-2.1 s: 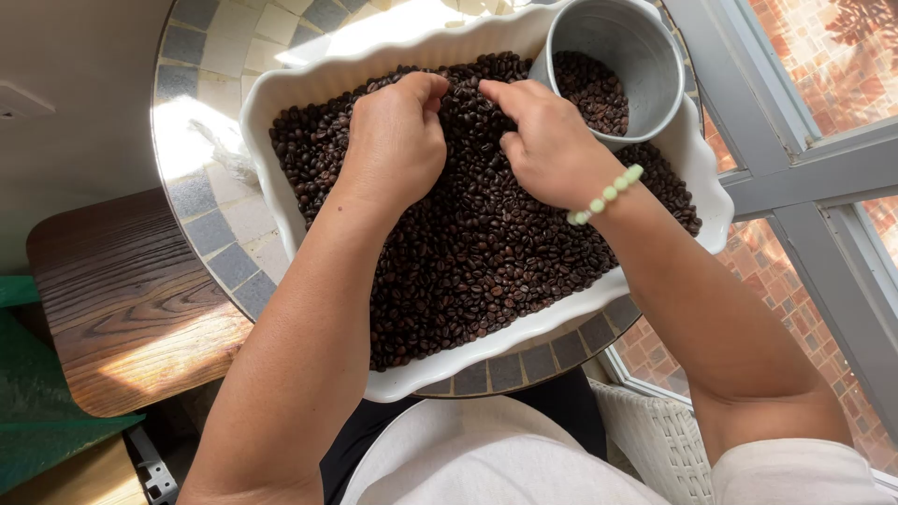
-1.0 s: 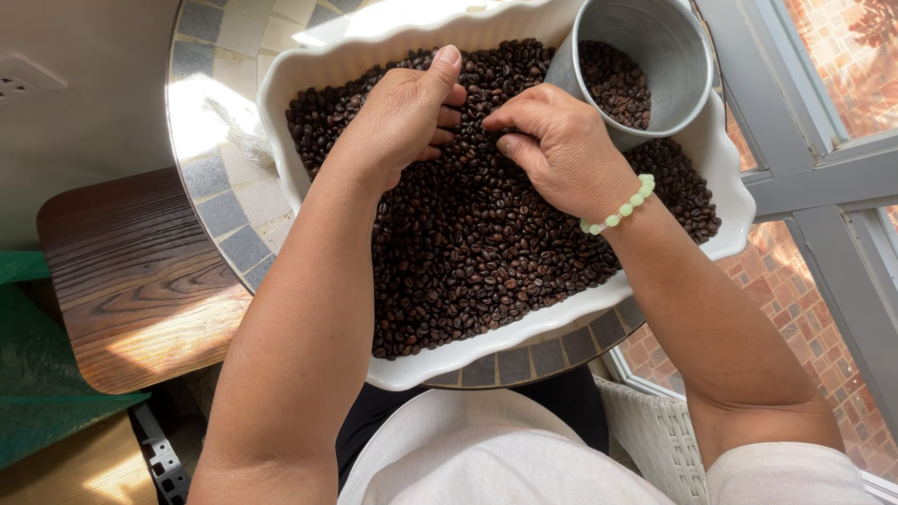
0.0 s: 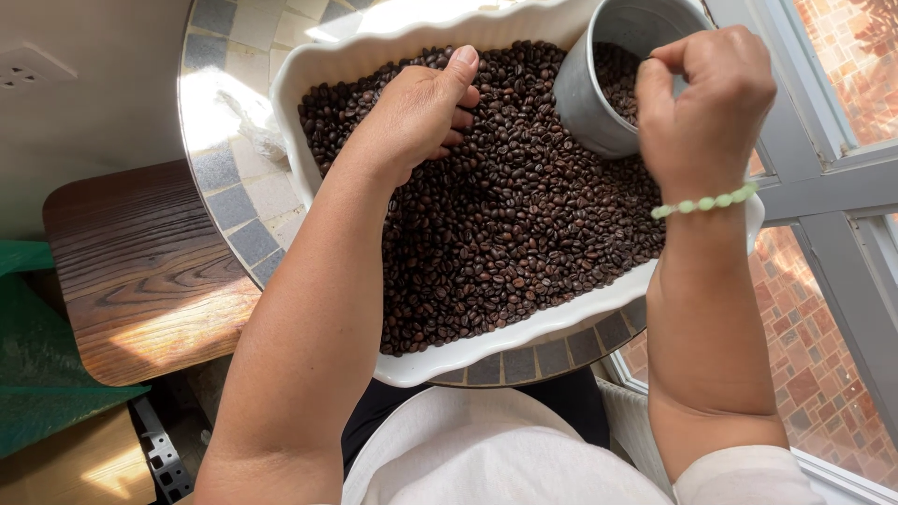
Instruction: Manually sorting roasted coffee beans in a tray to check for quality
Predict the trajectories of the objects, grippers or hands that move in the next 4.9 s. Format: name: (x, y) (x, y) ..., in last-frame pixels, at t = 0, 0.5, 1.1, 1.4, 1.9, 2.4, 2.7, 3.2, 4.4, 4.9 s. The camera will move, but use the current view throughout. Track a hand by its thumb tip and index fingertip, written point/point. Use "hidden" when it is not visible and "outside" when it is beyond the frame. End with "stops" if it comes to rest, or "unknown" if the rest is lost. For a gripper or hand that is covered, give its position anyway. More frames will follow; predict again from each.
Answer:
left hand: (470, 50)/(483, 102) (473, 53)/(485, 105) (475, 54)/(488, 108) (480, 59)/(488, 112) (494, 77)/(457, 130) (483, 77)/(461, 125) (482, 62)/(443, 129) (482, 61)/(487, 124) (485, 68)/(493, 146) (486, 70)/(494, 151)
right hand: (667, 63)/(661, 67) (524, 131)/(509, 94) (505, 168)/(490, 127) (510, 243)/(482, 189) (538, 248)/(518, 206) (526, 135)/(497, 77) (522, 157)/(480, 113) (518, 179)/(479, 140) (546, 245)/(522, 217) (517, 251)/(498, 230)

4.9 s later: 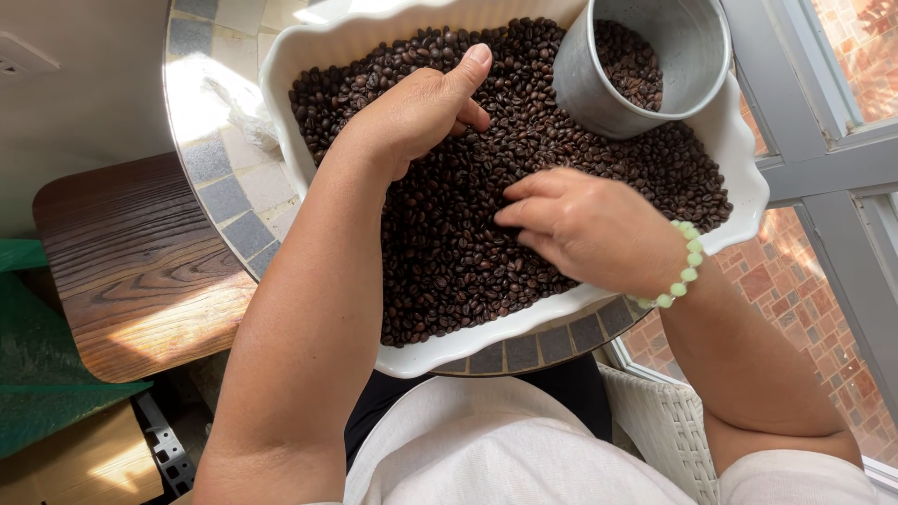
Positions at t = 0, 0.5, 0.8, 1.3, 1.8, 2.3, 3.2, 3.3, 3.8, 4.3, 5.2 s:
right hand: (519, 237)/(500, 216) (519, 241)/(496, 223) (482, 244)/(472, 234) (491, 174)/(459, 162) (540, 209)/(515, 191) (537, 267)/(526, 251) (527, 226)/(495, 210) (551, 177)/(527, 166) (539, 165)/(528, 152) (527, 158)/(521, 154) (514, 184)/(497, 163)

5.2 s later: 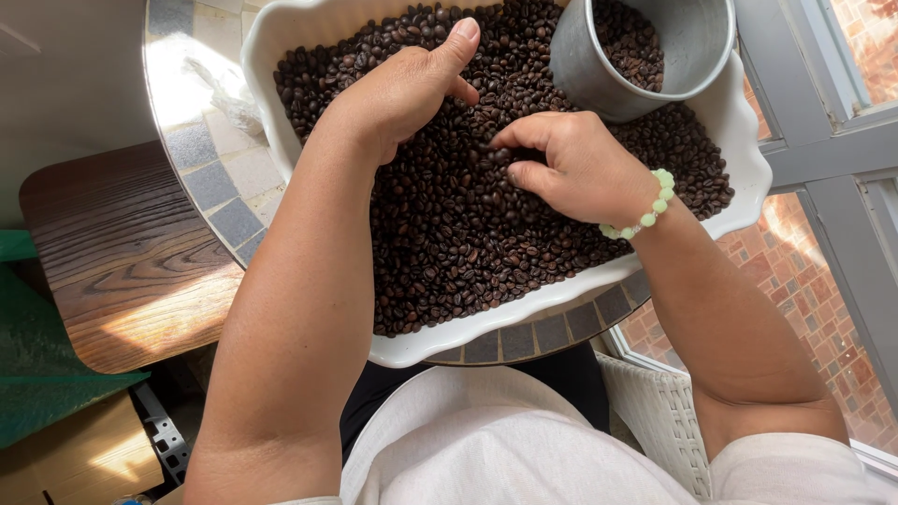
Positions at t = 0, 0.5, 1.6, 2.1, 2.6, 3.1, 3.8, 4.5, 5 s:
roasted coffee bean: hidden hidden hidden (459, 195) (628, 61) hidden hidden hidden hidden
right hand: (510, 169)/(492, 147) (517, 169)/(507, 159) (483, 189)/(467, 171) (466, 191)/(459, 186) (634, 49)/(638, 47) (603, 157)/(594, 143) (567, 224)/(540, 153) (591, 168)/(560, 123) (626, 214)/(615, 158)

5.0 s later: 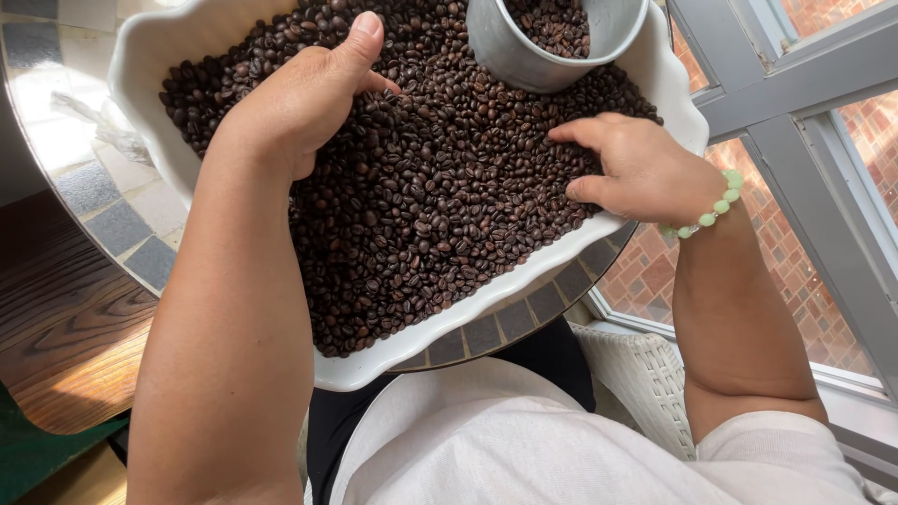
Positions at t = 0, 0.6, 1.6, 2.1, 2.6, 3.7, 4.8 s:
left hand: (372, 15)/(408, 94) (386, 21)/(412, 98) (390, 38)/(407, 101) (387, 33)/(403, 100) stops
right hand: (572, 189)/(553, 132) (564, 201)/(545, 145) (484, 174)/(456, 148) (500, 151)/(476, 132) (492, 172)/(468, 155) (453, 232)/(411, 190) (458, 216)/(422, 220)

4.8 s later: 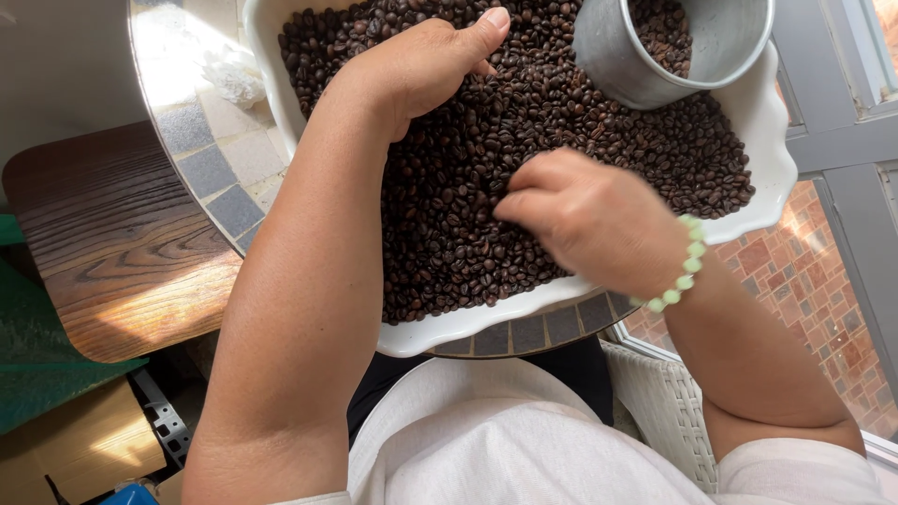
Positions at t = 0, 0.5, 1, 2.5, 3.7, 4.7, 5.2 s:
right hand: (537, 205)/(500, 203) (565, 200)/(539, 193) (506, 273)/(476, 247) (456, 338)/(480, 288) (612, 159)/(607, 158) (548, 200)/(537, 180) (535, 196)/(536, 196)

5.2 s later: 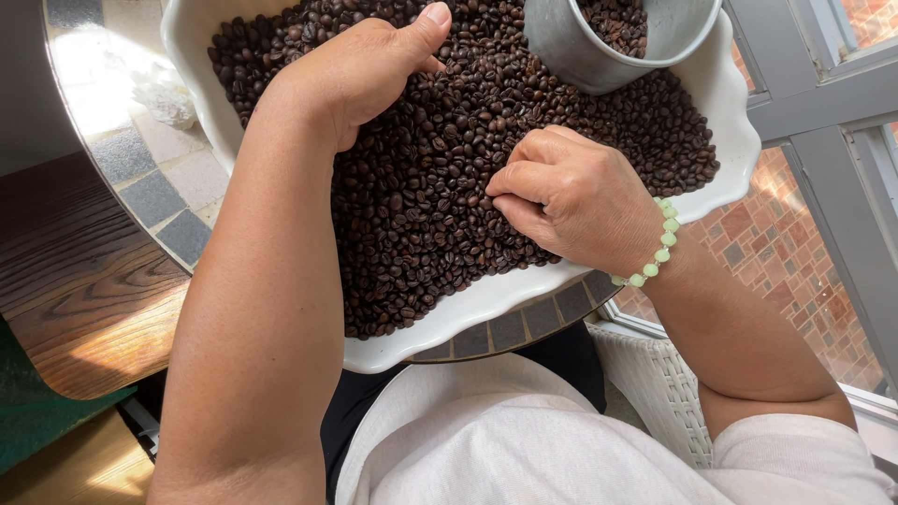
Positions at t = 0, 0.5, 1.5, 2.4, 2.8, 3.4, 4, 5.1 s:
roasted coffee bean: (490, 198) (638, 38) hidden hidden hidden hidden hidden hidden
roasted coffee bean: hidden hidden hidden hidden hidden hidden (529, 209) (654, 37)
left hand: (444, 7)/(446, 77) (468, 31)/(417, 81) (487, 20)/(491, 126) outside/(493, 116) (462, 8)/(492, 115) (459, 14)/(486, 115) (458, 13)/(485, 113) (490, 45)/(489, 109)
right hand: (495, 192)/(496, 192) (626, 30)/(633, 13) (518, 189)/(509, 173) (528, 179)/(512, 163) (534, 194)/(519, 165) (541, 188)/(523, 181) (536, 216)/(518, 199) (656, 26)/(654, 19)

